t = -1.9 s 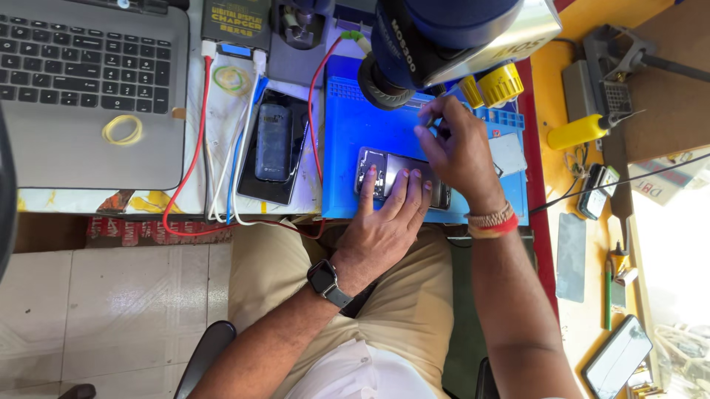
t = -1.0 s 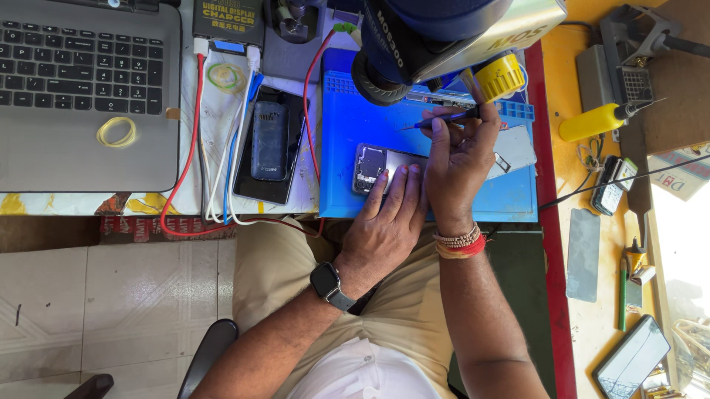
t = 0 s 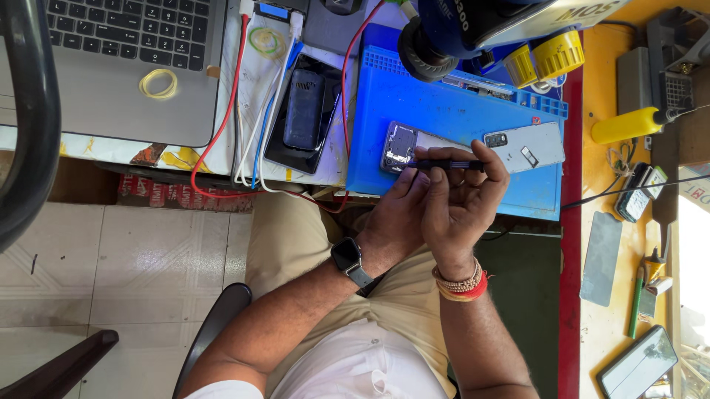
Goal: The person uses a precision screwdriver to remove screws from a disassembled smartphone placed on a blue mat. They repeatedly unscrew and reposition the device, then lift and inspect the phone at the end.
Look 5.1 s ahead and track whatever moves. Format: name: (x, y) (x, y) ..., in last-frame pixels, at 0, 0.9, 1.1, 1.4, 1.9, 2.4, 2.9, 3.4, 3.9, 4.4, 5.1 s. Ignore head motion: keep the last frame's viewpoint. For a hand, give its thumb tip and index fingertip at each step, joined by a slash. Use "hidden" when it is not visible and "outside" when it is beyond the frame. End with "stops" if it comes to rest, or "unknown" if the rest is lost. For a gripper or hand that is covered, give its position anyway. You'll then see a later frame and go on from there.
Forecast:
blue and black precision screwdriver: (442, 164) (443, 164) (443, 165) (444, 163) (435, 156) (437, 145) (447, 148) (458, 142) (514, 151) (559, 158) (536, 161)
opened smartphone with exposed battery: (427, 155) (431, 153) (431, 154) (432, 153) (434, 152) (442, 149) (447, 147) (447, 149) (423, 153) (416, 152) (407, 156)
left hand: (436, 204)/(439, 184) (438, 203)/(442, 183) (437, 205)/(442, 182) (439, 204)/(448, 179) (447, 199)/(451, 172) (454, 202)/(464, 165) (459, 200)/(469, 162) (459, 195)/(468, 161) (438, 184)/(431, 152) (434, 210)/(439, 159) (425, 214)/(432, 161)
right hand: (437, 169)/(477, 143) (437, 170)/(473, 143) (437, 171)/(472, 144) (438, 170)/(474, 143) (432, 161)/(460, 126) (420, 150)/(449, 101) (415, 152)/(454, 100) (426, 148)/(452, 106) (376, 155)/(398, 109) (538, 149)/(621, 147) (518, 154)/(589, 147)

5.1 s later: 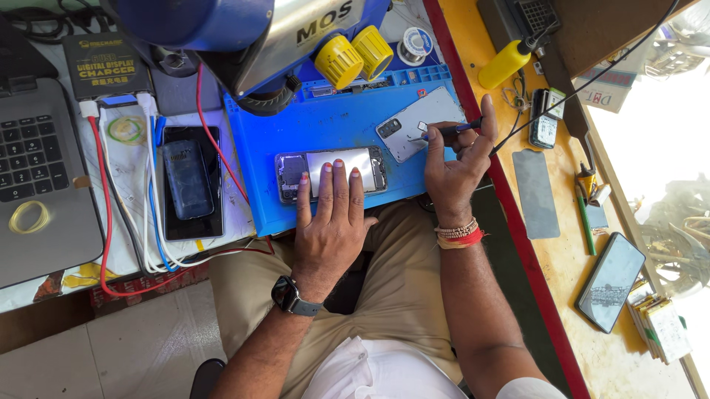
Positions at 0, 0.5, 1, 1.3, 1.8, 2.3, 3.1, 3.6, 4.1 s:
blue and black precision screwdriver: (450, 131) (412, 124) (360, 138) (357, 138) (360, 120) (357, 117) (336, 118) (327, 112) (330, 107)
opened smartphone with exposed battery: (331, 175) (338, 163) (341, 158) (339, 158) (340, 159) (343, 160) (347, 156) (339, 148) (338, 151)
left hand: (374, 221)/(354, 172) (366, 199)/(351, 159) (369, 197)/(360, 165) (367, 197)/(358, 164) (371, 197)/(361, 162) (372, 198)/(363, 163) (378, 198)/(370, 164) (370, 188)/(360, 158) (368, 186)/(355, 153)
right hand: (433, 130)/(489, 100) (386, 128)/(447, 94) (344, 146)/(382, 98) (341, 146)/(379, 98) (343, 128)/(380, 82) (340, 126)/(374, 73) (334, 123)/(345, 72) (306, 110)/(303, 62) (310, 114)/(310, 62)

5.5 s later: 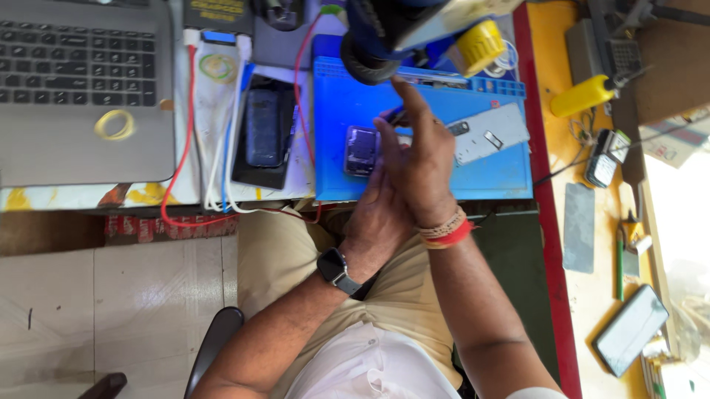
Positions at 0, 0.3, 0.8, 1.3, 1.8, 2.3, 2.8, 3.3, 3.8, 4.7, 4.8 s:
blue and black precision screwdriver: (395, 119) (425, 115) (514, 145) (517, 145) (503, 149) (419, 161) (414, 160) stops
left hand: (414, 203)/(418, 169) (402, 201)/(405, 163) (408, 213)/(408, 161) (407, 211)/(406, 162) (408, 206)/(407, 158) (415, 184)/(416, 155) (401, 170)/(401, 146) (413, 184)/(413, 155) (413, 182)/(414, 152) stops
right hand: (373, 121)/(398, 72) (405, 121)/(456, 81) (500, 141)/(569, 126) (500, 139)/(569, 125) (478, 151)/(550, 135) (404, 167)/(451, 135) (401, 167)/(443, 137) stops

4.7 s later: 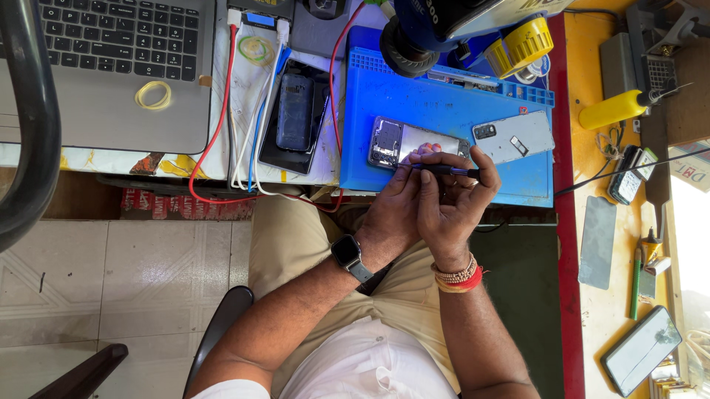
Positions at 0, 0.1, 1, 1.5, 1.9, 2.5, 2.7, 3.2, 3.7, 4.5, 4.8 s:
blue and black precision screwdriver: (438, 168) (438, 168) (432, 151) (424, 154) (435, 157) (433, 151) (433, 152) (422, 152) (548, 163) (539, 158) (484, 138)
left hand: (433, 188)/(438, 155) (435, 188)/(438, 155) (440, 201)/(445, 166) (440, 211)/(447, 175) (437, 208)/(447, 171) (443, 204)/(449, 165) (442, 203)/(450, 165) (431, 207)/(439, 173) (428, 202)/(439, 165) stops
right hand: (426, 174)/(474, 148) (425, 173)/(473, 147) (419, 152)/(436, 110) (423, 159)/(438, 115) (407, 157)/(437, 114) (413, 158)/(444, 112) (413, 154)/(438, 111) (405, 165)/(439, 119) (531, 158)/(610, 146) (523, 155)/(600, 144) (461, 139)/(529, 115)

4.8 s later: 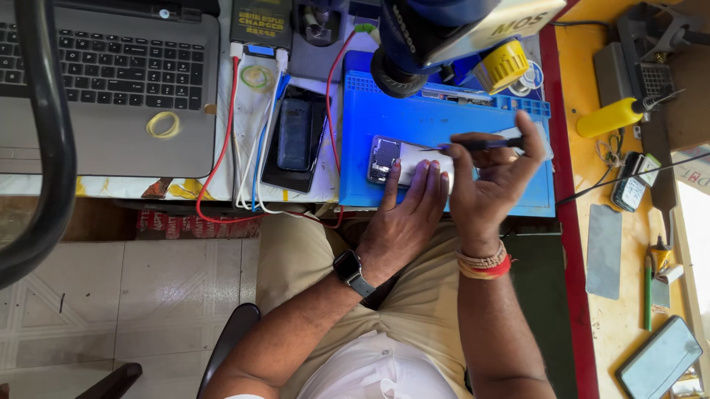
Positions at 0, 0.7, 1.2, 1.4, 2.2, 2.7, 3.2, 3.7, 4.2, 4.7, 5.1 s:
blue and black precision screwdriver: (477, 145) (426, 133) (424, 133) (424, 134) (422, 137) (428, 137) (525, 167) (502, 189) (493, 196) (504, 233) (502, 233)
left hand: (430, 212)/(437, 174) (448, 220)/(456, 186) (448, 222)/(455, 189) (449, 222)/(458, 190) (447, 222)/(455, 191) (448, 217)/(456, 186) (458, 221)/(446, 174) (430, 196)/(434, 180) (423, 201)/(427, 192) (430, 211)/(426, 204) (429, 210)/(426, 205)
right hand: (456, 147)/(519, 121) (405, 142)/(442, 108) (404, 141)/(440, 107) (404, 141)/(440, 108) (401, 145)/(437, 112) (410, 144)/(450, 109) (511, 164)/(563, 144) (493, 189)/(539, 164) (480, 196)/(533, 170) (482, 226)/(564, 228) (476, 225)/(559, 231)

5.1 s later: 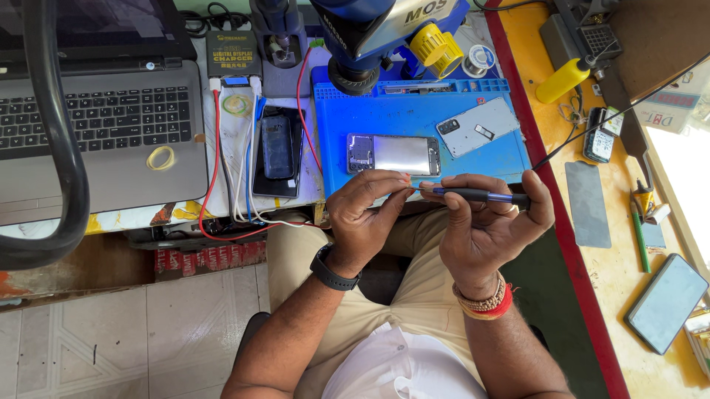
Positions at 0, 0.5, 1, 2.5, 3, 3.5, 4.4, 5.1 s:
blue and black precision screwdriver: (475, 194) (470, 194) (451, 144) (386, 131) (377, 127) (368, 133) (369, 133) (378, 133)
opened smartphone with exposed battery: (393, 154) (393, 154) (392, 156) (383, 165) stops
left hand: (410, 189)/(404, 183) (410, 191)/(402, 182) (430, 209)/(405, 151) (418, 204)/(415, 170) (418, 201)/(415, 166) (421, 199)/(417, 167) stops
right hand: (451, 192)/(519, 179) (449, 193)/(516, 180) (431, 151)/(483, 116) (376, 137)/(396, 93) (373, 131)/(379, 84) (373, 122)/(372, 83) (370, 123)/(375, 83) (364, 135)/(372, 92)

